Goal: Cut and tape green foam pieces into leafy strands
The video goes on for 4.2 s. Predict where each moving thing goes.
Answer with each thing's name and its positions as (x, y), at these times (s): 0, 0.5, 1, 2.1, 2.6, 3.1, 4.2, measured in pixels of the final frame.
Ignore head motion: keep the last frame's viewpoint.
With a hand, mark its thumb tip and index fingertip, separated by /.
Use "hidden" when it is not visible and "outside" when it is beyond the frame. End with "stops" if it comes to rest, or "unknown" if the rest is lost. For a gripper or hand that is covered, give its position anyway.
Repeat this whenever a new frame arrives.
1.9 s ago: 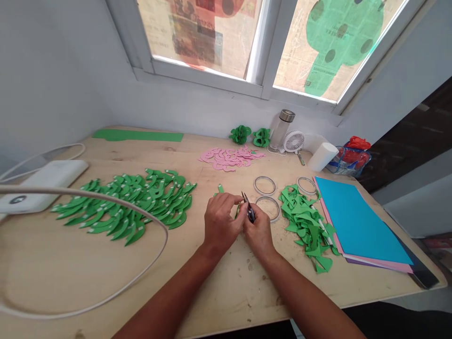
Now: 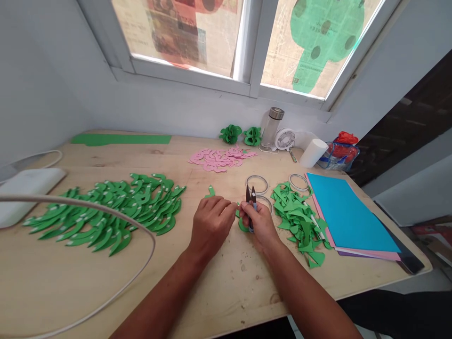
curved green foam leaf strand: (241, 220) (243, 220) (242, 219) (242, 222) (237, 223) (231, 224) (243, 222)
curved green foam leaf strand: (210, 192) (210, 192) (212, 191) (240, 203) (233, 202) (232, 201) (229, 215)
left hand: (235, 208)/(236, 211) (230, 208)/(234, 202) (213, 198)/(210, 196) (232, 208)/(233, 211) (234, 210)/(231, 210) (238, 209)/(229, 196) (237, 209)/(240, 205)

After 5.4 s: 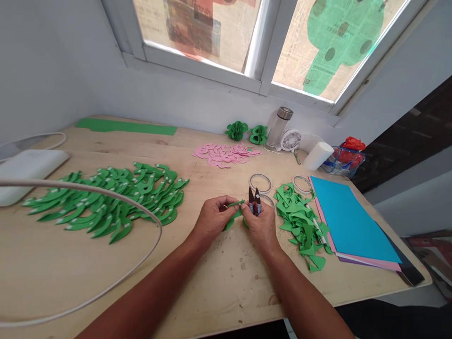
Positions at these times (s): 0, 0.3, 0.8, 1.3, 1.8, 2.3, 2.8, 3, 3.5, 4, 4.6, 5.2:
thread snips with black blades: (255, 202) (255, 201) (254, 201) (254, 202) (257, 200) (261, 197) (257, 199) (261, 198) (261, 198) (261, 196) (249, 203) (245, 206)
curved green foam leaf strand: (245, 220) (245, 220) (245, 221) (245, 220) (245, 220) (247, 218) (246, 218) (248, 220) (248, 221) (240, 209) stops
curved green foam leaf strand: (235, 211) (235, 212) (236, 207) (235, 207) (238, 207) (242, 206) (239, 206) (240, 208) (239, 210) (234, 203) (226, 190) (224, 189)
left hand: (244, 206)/(244, 209) (244, 205)/(243, 209) (239, 206)/(241, 207) (238, 206)/(241, 207) (240, 205)/(242, 207) (243, 209)/(244, 207) (241, 207)/(239, 204) (243, 209)/(243, 208) (241, 212)/(243, 204) (238, 205)/(236, 209) (231, 195)/(228, 197) (230, 194)/(227, 196)
right hand: (242, 205)/(243, 210) (243, 206)/(244, 210) (241, 203)/(241, 211) (243, 203)/(243, 213) (242, 203)/(241, 206) (247, 200)/(248, 204) (244, 202)/(245, 201) (246, 202)/(247, 202) (247, 202)/(248, 201) (248, 199)/(248, 199) (251, 198)/(240, 202) (250, 198)/(239, 209)

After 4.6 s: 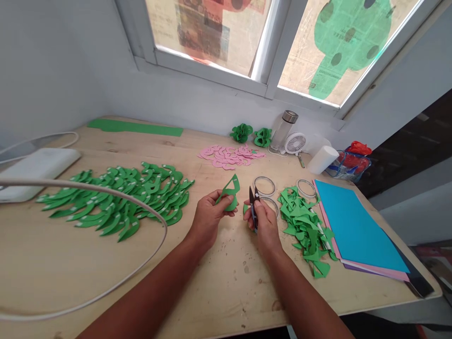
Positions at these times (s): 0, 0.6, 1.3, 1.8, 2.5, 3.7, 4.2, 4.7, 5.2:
curved green foam leaf strand: (232, 192) (230, 191) (232, 192) (232, 191) (233, 193) (240, 191) (242, 192) stops
left hand: (236, 197)/(234, 198) (236, 196)/(233, 198) (237, 197)/(234, 199) (237, 197)/(235, 199) (238, 197)/(236, 199) (245, 205)/(243, 206) (245, 207)/(245, 207) (243, 209)/(244, 206) (243, 208)/(244, 203)
right hand: (256, 200)/(245, 204) (255, 200)/(244, 210) (255, 199)/(247, 217) (254, 199)/(247, 218) (244, 205)/(246, 206) (243, 208)/(247, 212) (244, 208)/(250, 214) stops

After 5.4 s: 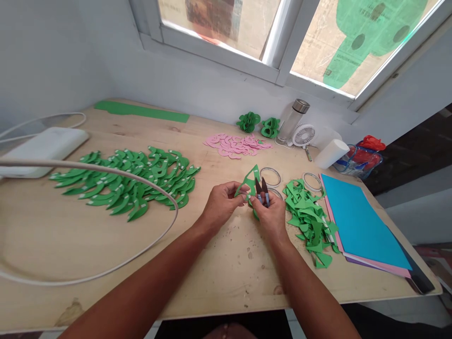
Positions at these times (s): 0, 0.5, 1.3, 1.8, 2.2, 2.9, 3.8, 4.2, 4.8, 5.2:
thread snips with black blades: (263, 192) (262, 193) (263, 191) (262, 192) (267, 191) (266, 191) (271, 190) (262, 192) (274, 188) (274, 188)
curved green foam leaf strand: (250, 183) (252, 183) (253, 182) (249, 179) (256, 182) (254, 185) (257, 192) (249, 197) (245, 213) (242, 211)
left hand: (250, 197)/(249, 192) (250, 197)/(248, 191) (248, 195)/(245, 186) (250, 193)/(244, 188) (251, 185)/(252, 187) (254, 192)/(251, 198) (253, 192)/(252, 198) (252, 192)/(250, 196) (257, 201)/(253, 207) (254, 196)/(249, 205)
right hand: (251, 196)/(257, 204) (251, 197)/(257, 204) (250, 197)/(253, 199) (249, 196)/(252, 199) (255, 194)/(260, 202) (254, 193)/(258, 200) (259, 190)/(263, 200) (252, 194)/(253, 200) (261, 189)/(265, 199) (261, 188)/(266, 198)

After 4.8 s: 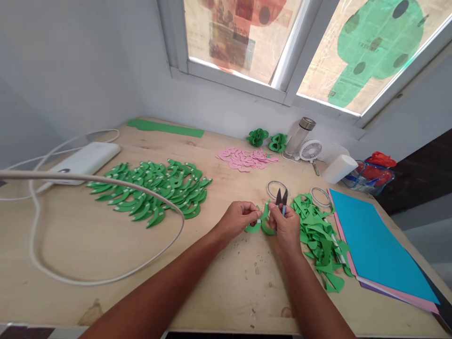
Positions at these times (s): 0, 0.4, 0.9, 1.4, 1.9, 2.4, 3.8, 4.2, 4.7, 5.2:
thread snips with black blades: (282, 202) (282, 201) (287, 199) (289, 201) (294, 201) (295, 201) (289, 202) (294, 200) (291, 200) (290, 200)
curved green foam leaf strand: (254, 225) (250, 223) (179, 191) hidden hidden hidden hidden hidden hidden hidden
left hand: (265, 213)/(261, 220) (262, 209)/(257, 217) (188, 186)/(185, 194) (183, 193)/(185, 196) (186, 192)/(185, 190) (208, 192)/(209, 191) (177, 197)/(179, 202) (200, 200)/(201, 193) (258, 215)/(262, 211) (259, 211)/(264, 206)
right hand: (269, 202)/(273, 213) (269, 201)/(274, 211) (275, 200)/(279, 211) (278, 200)/(281, 209) (282, 199)/(285, 209) (283, 199)/(287, 209) (278, 201)/(281, 213) (283, 199)/(286, 210) (280, 199)/(284, 209) (279, 199)/(282, 209)

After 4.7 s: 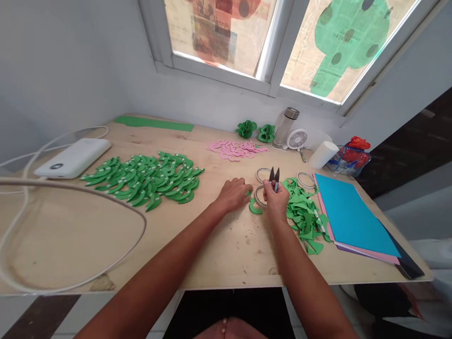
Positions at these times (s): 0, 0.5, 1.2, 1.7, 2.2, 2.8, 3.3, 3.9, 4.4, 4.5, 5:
thread snips with black blades: (274, 180) (273, 180) (273, 181) (266, 179) (263, 181) (262, 182) (256, 183) (262, 185) (261, 181) (263, 180) (298, 175)
curved green foam leaf strand: (252, 207) (253, 204) (253, 201) (247, 185) (247, 191) (247, 196) (243, 185) (250, 186) (246, 190) (245, 188) (234, 179)
left hand: (247, 197)/(251, 194) (248, 194)/(252, 190) (241, 201)/(240, 201) (244, 195)/(237, 194) (247, 202)/(244, 204) (249, 199)/(245, 204) (239, 183)/(235, 183) (244, 191)/(247, 192) (250, 201)/(245, 204) (248, 199)/(244, 203) (240, 189)/(236, 190)
right hand: (264, 180)/(268, 189) (264, 180)/(267, 189) (264, 180)/(267, 189) (256, 181)/(259, 184) (251, 186)/(256, 191) (252, 185)/(252, 189) (247, 188)/(247, 188) (256, 182)/(253, 184) (250, 185)/(253, 185) (255, 182)/(256, 184) (289, 176)/(289, 180)

